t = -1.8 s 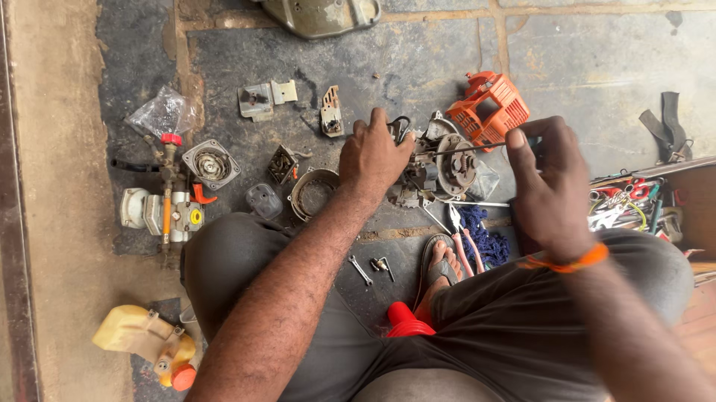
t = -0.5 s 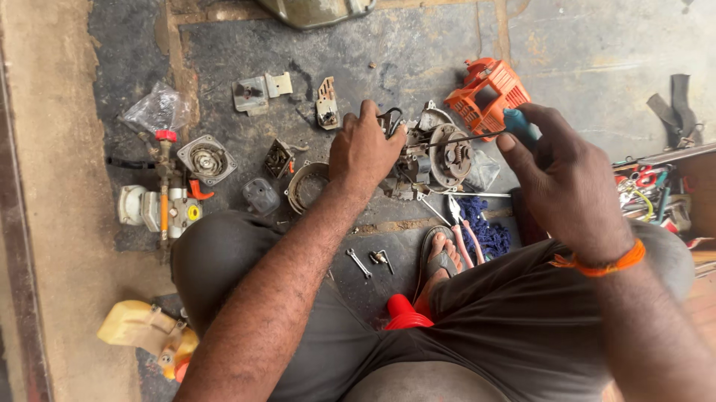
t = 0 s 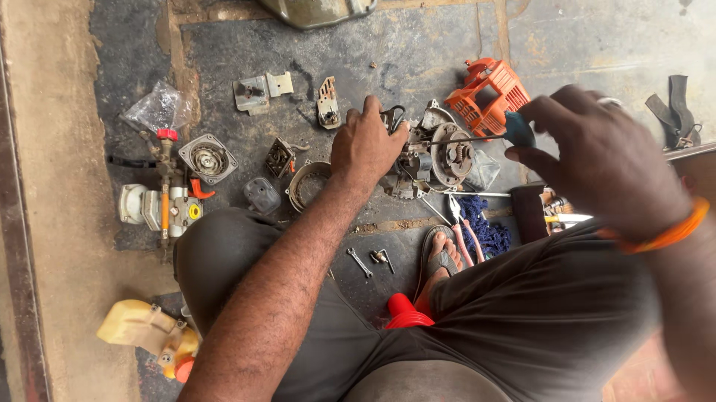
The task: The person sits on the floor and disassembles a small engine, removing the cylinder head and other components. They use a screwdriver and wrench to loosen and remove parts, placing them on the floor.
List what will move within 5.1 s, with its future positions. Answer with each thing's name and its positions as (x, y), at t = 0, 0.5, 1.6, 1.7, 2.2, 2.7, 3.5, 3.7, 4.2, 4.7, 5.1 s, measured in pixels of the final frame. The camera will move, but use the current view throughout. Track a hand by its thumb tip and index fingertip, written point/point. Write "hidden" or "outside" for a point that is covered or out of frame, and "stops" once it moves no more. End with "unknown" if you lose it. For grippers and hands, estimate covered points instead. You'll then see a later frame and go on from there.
teal T-handle screwdriver: (503, 135) (479, 135) (498, 131) (495, 129) (485, 133) (501, 122) (508, 127) (494, 133) (500, 121) (506, 120) (493, 126)
right hand: (509, 151)/(527, 122) (553, 137)/(497, 116) (507, 144)/(510, 100) (507, 142)/(511, 94) (503, 127)/(514, 123) (508, 135)/(519, 92) (552, 119)/(549, 98) (516, 123)/(530, 127) (514, 133)/(514, 108) (521, 137)/(544, 87) (526, 135)/(517, 118)

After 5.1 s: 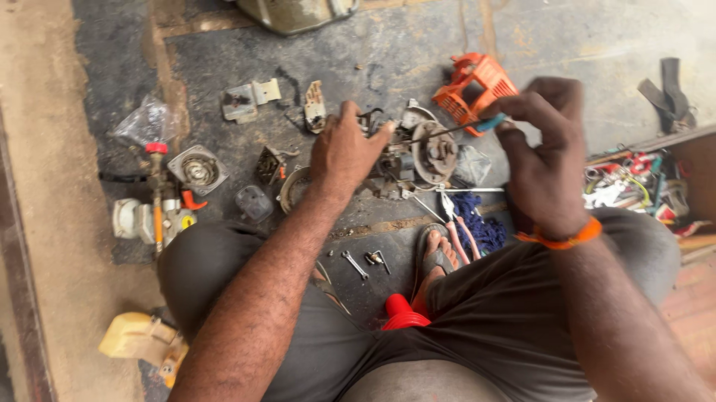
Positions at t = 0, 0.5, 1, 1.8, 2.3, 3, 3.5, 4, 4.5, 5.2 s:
teal T-handle screwdriver: (470, 125) (471, 126) (482, 119) (483, 113) (480, 118) (481, 123) (480, 131) (530, 110) (456, 157) (454, 164)
left hand: (390, 129)/(359, 114) (391, 130)/(358, 114) (392, 128)/(358, 112) (402, 128)/(379, 96) (417, 153)/(407, 129) (417, 164)/(405, 140) (415, 160)/(405, 140) (416, 153)/(408, 136) (420, 152)/(410, 129) (416, 158)/(405, 135)
right hand: (504, 132)/(493, 116) (488, 126)/(500, 120) (519, 119)/(498, 98) (493, 132)/(514, 85) (501, 113)/(498, 98) (510, 133)/(515, 82) (474, 149)/(473, 122) (512, 113)/(533, 84) (428, 184)/(443, 120) (431, 188)/(438, 124)

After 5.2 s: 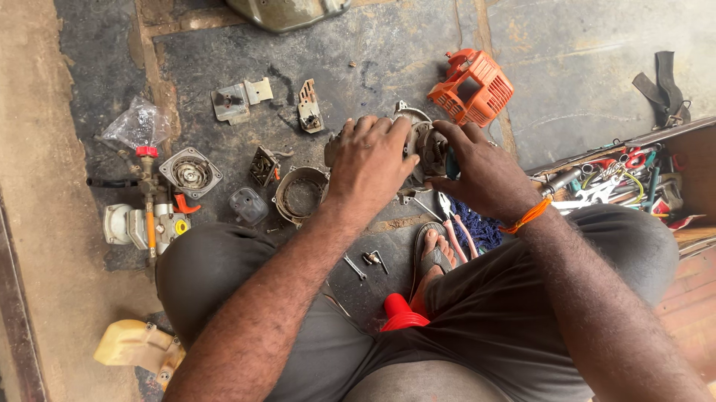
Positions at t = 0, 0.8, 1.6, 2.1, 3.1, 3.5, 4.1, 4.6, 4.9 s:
left hand: (413, 157)/(401, 135) (415, 158)/(401, 133) (415, 156)/(402, 132) (420, 161)/(405, 127) (395, 176)/(393, 156) (399, 176)/(391, 148) (392, 173)/(393, 160) (398, 177)/(389, 160) (398, 181)/(393, 149)

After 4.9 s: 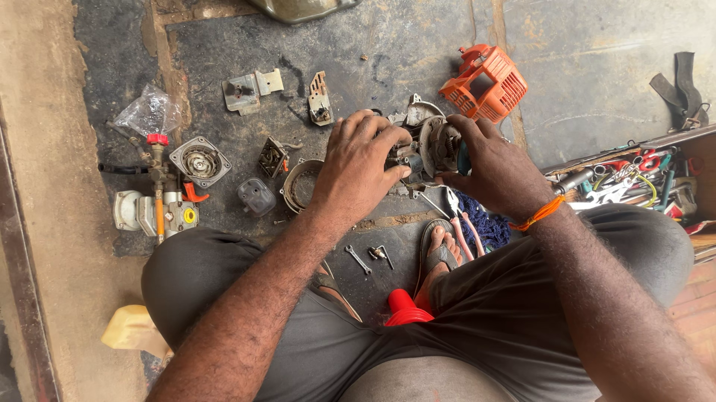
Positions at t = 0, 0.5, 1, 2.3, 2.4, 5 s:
teal T-handle screwdriver: (463, 159) (440, 170) (445, 167) (486, 91) (478, 102) hidden
small engine block with flywheel: (420, 146) (409, 151) (403, 149) (409, 149) stops
ignition coil with black wire: (412, 163) (412, 163) (410, 160) (439, 59) (434, 65) (226, 267)
left hand: (407, 176)/(403, 143) (392, 167)/(398, 124) (390, 133)/(379, 110) (391, 89)/(383, 78) (386, 87)/(393, 81) (227, 245)/(220, 251)
right hand: (438, 184)/(453, 116) (410, 202)/(407, 134) (417, 190)/(410, 139) (423, 112)/(467, 48) (417, 120)/(459, 55) unknown

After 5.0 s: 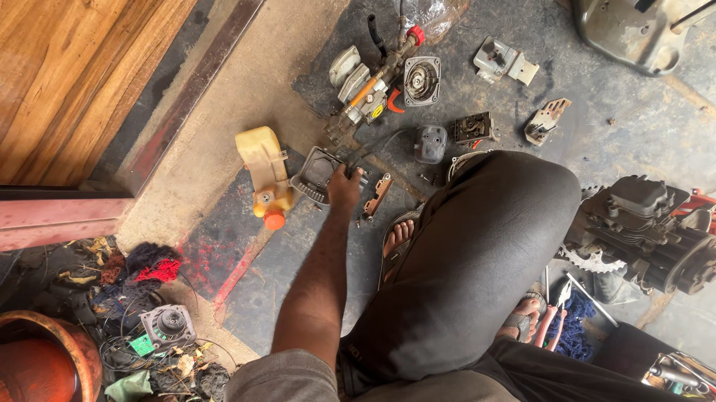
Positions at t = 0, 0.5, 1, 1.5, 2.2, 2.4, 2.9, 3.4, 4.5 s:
small engine block with flywheel: (643, 232) (643, 232) (643, 232) (629, 229) (610, 229) (608, 228) (612, 228) (613, 227) (637, 233)
left hand: (369, 157)/(356, 155) (363, 168)/(342, 162) (344, 124)/(336, 140) outside/(699, 70) (615, 206)/(561, 148) (611, 207)/(559, 150) (611, 209)/(568, 156) (621, 207)/(585, 156) (664, 179)/(617, 132)

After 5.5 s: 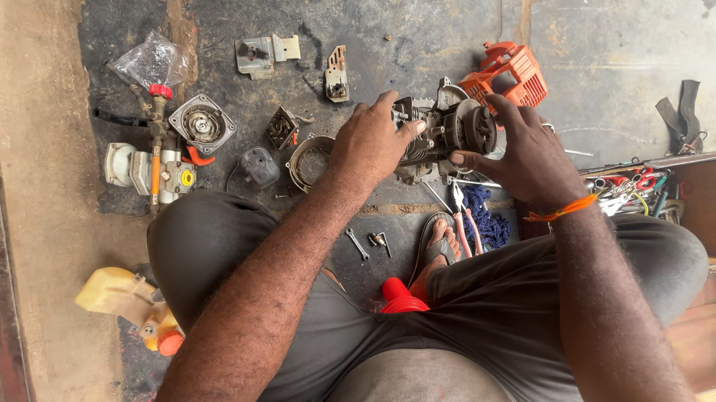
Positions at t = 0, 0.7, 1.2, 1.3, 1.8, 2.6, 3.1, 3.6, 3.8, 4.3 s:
teal T-handle screwdriver: (568, 152) hidden hidden hidden hidden (406, 193) (412, 190) (394, 171) (398, 184) (420, 183)
left hand: (421, 125)/(389, 94) (416, 128)/(379, 91) (412, 124)/(373, 94) (412, 121)/(368, 91) (384, 161)/(404, 180) (412, 175)/(408, 177) (418, 176)/(414, 173) (415, 172)/(405, 175) (414, 170)/(415, 182) (429, 156)/(430, 170)
right hand: (458, 169)/(488, 96) (365, 242)/(372, 216) (368, 197)/(372, 168) (368, 194)/(379, 167) (390, 154)/(406, 148) (455, 141)/(491, 106) (461, 150)/(483, 101) (459, 150)/(482, 102) (460, 150)/(483, 103) (458, 154)/(484, 108)

